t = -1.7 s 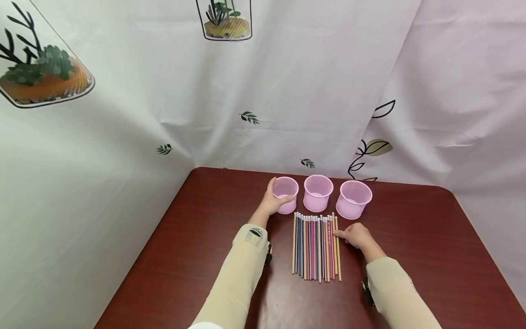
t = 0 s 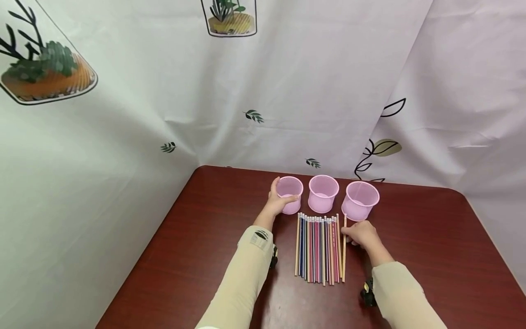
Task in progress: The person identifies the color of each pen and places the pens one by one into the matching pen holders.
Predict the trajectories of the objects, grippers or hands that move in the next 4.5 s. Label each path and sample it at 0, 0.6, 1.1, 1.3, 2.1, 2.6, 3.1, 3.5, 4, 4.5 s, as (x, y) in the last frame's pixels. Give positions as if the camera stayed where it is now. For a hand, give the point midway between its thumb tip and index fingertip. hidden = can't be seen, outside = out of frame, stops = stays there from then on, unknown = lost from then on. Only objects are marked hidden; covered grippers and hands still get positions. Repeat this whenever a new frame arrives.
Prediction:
yellow pencil with white eraser: (344, 249) (346, 241) (348, 232) (349, 227) (358, 206) (366, 188) (371, 173) (375, 169) (376, 175) (369, 188)
right hand: (344, 238) (344, 223) (346, 214) (347, 209) (359, 188) (371, 170) (381, 159) (386, 156) (384, 169) (379, 181)

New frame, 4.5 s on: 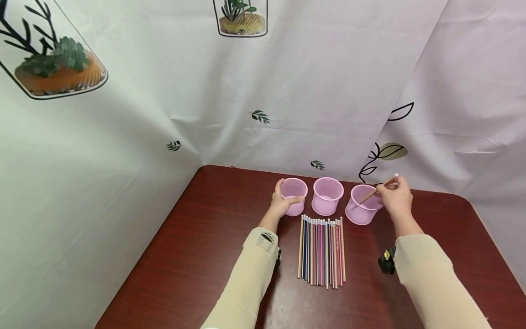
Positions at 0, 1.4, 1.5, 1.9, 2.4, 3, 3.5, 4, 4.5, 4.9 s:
right hand: (384, 185) (387, 188) (389, 188) (392, 190) (394, 196) (345, 232) (343, 236) (344, 237) (346, 237) (349, 235)

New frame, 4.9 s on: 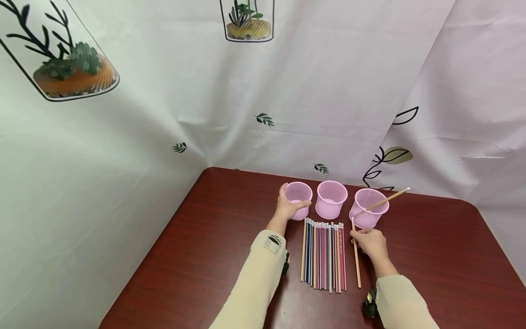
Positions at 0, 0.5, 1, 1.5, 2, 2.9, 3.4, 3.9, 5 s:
yellow pencil with white eraser: (356, 252) (354, 247) (352, 241) (355, 229) (363, 211) (384, 186) (392, 180) (391, 195) (387, 203)
right hand: (353, 239) (350, 231) (351, 224) (358, 213) (368, 198) (390, 174) (403, 170) (404, 189) (396, 202)

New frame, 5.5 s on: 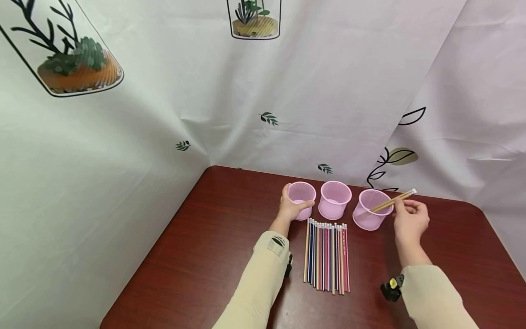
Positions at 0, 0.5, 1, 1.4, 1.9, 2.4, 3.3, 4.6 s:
yellow pencil with white eraser: (341, 260) (341, 260) (341, 260) (342, 259) (342, 258) (341, 258) (350, 247) (375, 208)
right hand: (400, 203) (343, 235) (342, 242) (342, 244) (341, 243) (340, 244) (348, 229) (377, 188)

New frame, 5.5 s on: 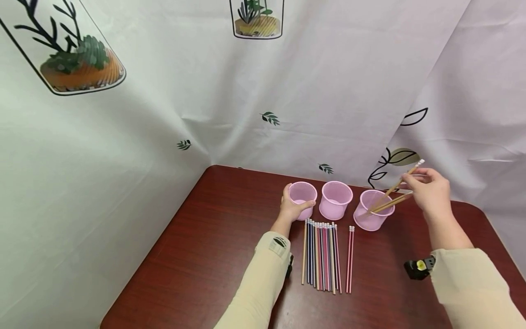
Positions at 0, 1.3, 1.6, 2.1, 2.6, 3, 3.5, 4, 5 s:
yellow pencil with white eraser: (397, 184) (394, 206) stops
right hand: (406, 174) (405, 205) (405, 205) (404, 203) (411, 196) (357, 211) (332, 236) (333, 246) (333, 246)

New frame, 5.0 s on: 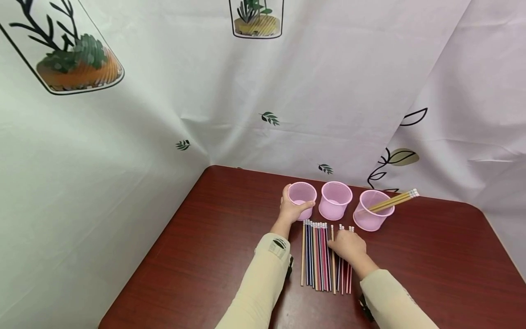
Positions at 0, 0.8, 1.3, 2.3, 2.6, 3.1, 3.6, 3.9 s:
yellow pencil with white eraser: (334, 260) (333, 256) (334, 249) (347, 224) (351, 217) (364, 197) (376, 188) (386, 183)
right hand: (332, 247) (331, 243) (334, 236) (347, 213) (351, 204) (370, 183) (388, 170) (400, 168)

